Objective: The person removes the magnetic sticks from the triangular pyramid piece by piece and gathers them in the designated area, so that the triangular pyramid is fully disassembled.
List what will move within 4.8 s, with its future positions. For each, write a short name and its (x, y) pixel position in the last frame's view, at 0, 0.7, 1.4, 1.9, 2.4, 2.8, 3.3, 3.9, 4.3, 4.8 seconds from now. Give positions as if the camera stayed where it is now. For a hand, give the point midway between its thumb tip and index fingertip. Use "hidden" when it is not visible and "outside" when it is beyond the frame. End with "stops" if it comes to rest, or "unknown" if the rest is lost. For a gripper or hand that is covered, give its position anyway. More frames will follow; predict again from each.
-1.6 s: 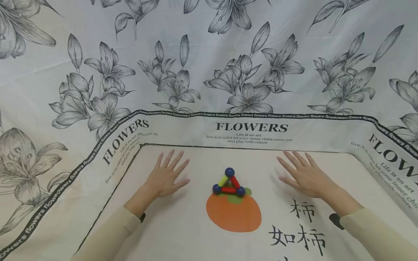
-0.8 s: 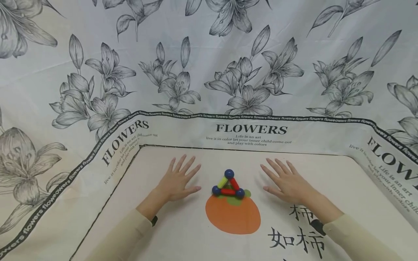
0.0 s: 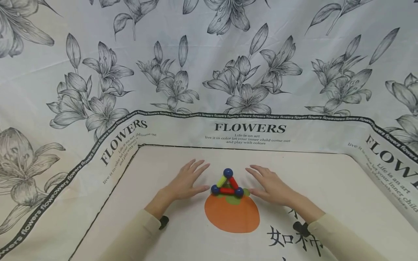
dark blue magnetic ball: (228, 173) (228, 173) (228, 172) (224, 170) (212, 168) (207, 171) (203, 183) (201, 187) stops
dark blue magnetic ball: (215, 190) (215, 190) (215, 190) (215, 190) (215, 190) (217, 194) (220, 199) stops
yellow-green magnetic stick: (221, 182) (221, 182) (221, 182) (220, 181) (214, 181) (212, 184) (211, 190) (211, 194) stops
light blue magnetic stick: hidden hidden hidden (223, 182) (223, 182) (220, 185) (221, 188) stops
red magnetic stick: hidden hidden hidden hidden (219, 172) (215, 174) (212, 181) stops
red magnetic stick: (233, 183) (233, 182) (232, 180) (232, 179) (243, 181) (248, 185) (252, 187) (252, 191) (252, 191) hidden
left hand: (216, 175) (229, 170) (237, 173) (233, 170) (220, 168) (215, 172) (210, 182) (210, 188) stops
right hand: (253, 179) (240, 182) (235, 182) (238, 183) (245, 185) (250, 188) (255, 189) (257, 193) (255, 192) (239, 183)

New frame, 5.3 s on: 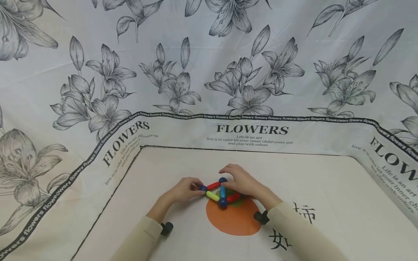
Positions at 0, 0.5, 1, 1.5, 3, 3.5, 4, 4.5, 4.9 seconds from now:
right hand: (227, 178) (218, 180) (216, 186) (217, 187) (220, 188) (218, 196) (218, 199) stops

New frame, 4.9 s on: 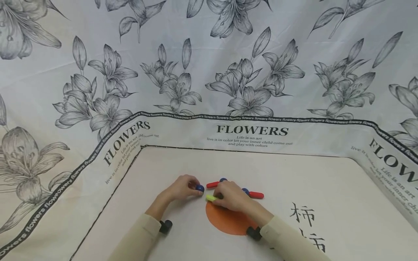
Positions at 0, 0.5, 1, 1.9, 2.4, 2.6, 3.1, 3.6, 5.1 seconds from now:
dark blue magnetic ball: (200, 188) (202, 175) (212, 164) stops
red magnetic stick: (212, 185) (212, 185) (212, 185) (212, 185) (214, 185) (215, 184) (214, 185) (214, 184) (204, 177)
left hand: (208, 189) (211, 176) (219, 165) (216, 163) (217, 179) (219, 184) (221, 186) (220, 187) (211, 180)
right hand: (219, 200) (223, 202) (225, 204) (227, 202) (232, 187) (232, 179) (228, 181) stops

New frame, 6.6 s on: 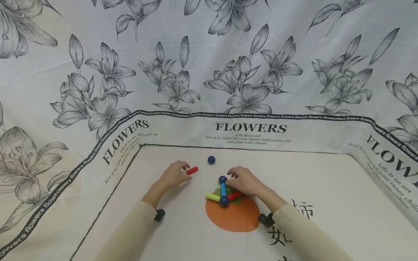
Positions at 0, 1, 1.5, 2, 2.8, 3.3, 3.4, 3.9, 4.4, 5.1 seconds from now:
yellow-green magnetic stick: (213, 196) (213, 197) (213, 197) (214, 195) (187, 175) (182, 165) stops
left hand: (198, 173) (220, 198) (220, 199) (219, 198) (194, 177) (189, 167) (190, 167) (190, 168) (186, 168) (211, 185)
right hand: (233, 178) (228, 197) (227, 201) (227, 200) (228, 200) (227, 200) (228, 199) (229, 198) (237, 196) (236, 198)

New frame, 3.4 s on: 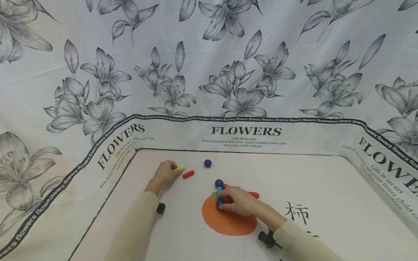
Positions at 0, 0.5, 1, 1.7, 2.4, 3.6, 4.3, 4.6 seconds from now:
dark blue magnetic ball: (220, 203) (220, 202) (221, 204) (219, 202) (219, 198) (211, 194) stops
dark blue magnetic ball: (219, 183) (219, 183) (219, 183) (225, 183) (230, 182) (229, 185) stops
left hand: (186, 171) (186, 172) (182, 172) (207, 188) (229, 200) (220, 196) stops
right hand: (224, 202) (226, 201) (233, 199) (232, 201) (235, 202) (235, 202) (226, 190) (226, 191)

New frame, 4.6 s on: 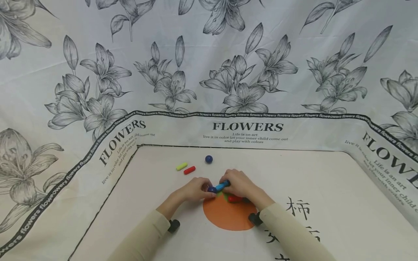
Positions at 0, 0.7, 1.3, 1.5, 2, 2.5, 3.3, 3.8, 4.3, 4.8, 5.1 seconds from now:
dark blue magnetic ball: (212, 190) (211, 192) (218, 167) stops
light blue magnetic stick: (220, 186) (220, 185) (222, 185) (221, 185) (222, 185) (222, 186) (223, 185) (217, 184) (191, 180) (174, 177) (172, 176)
left hand: (221, 192) (220, 192) (226, 168) (227, 167) (223, 172) (227, 188) (227, 187) (222, 187) (196, 184) (180, 179) (177, 178)
right hand: (227, 187) (227, 186) (234, 182) stops

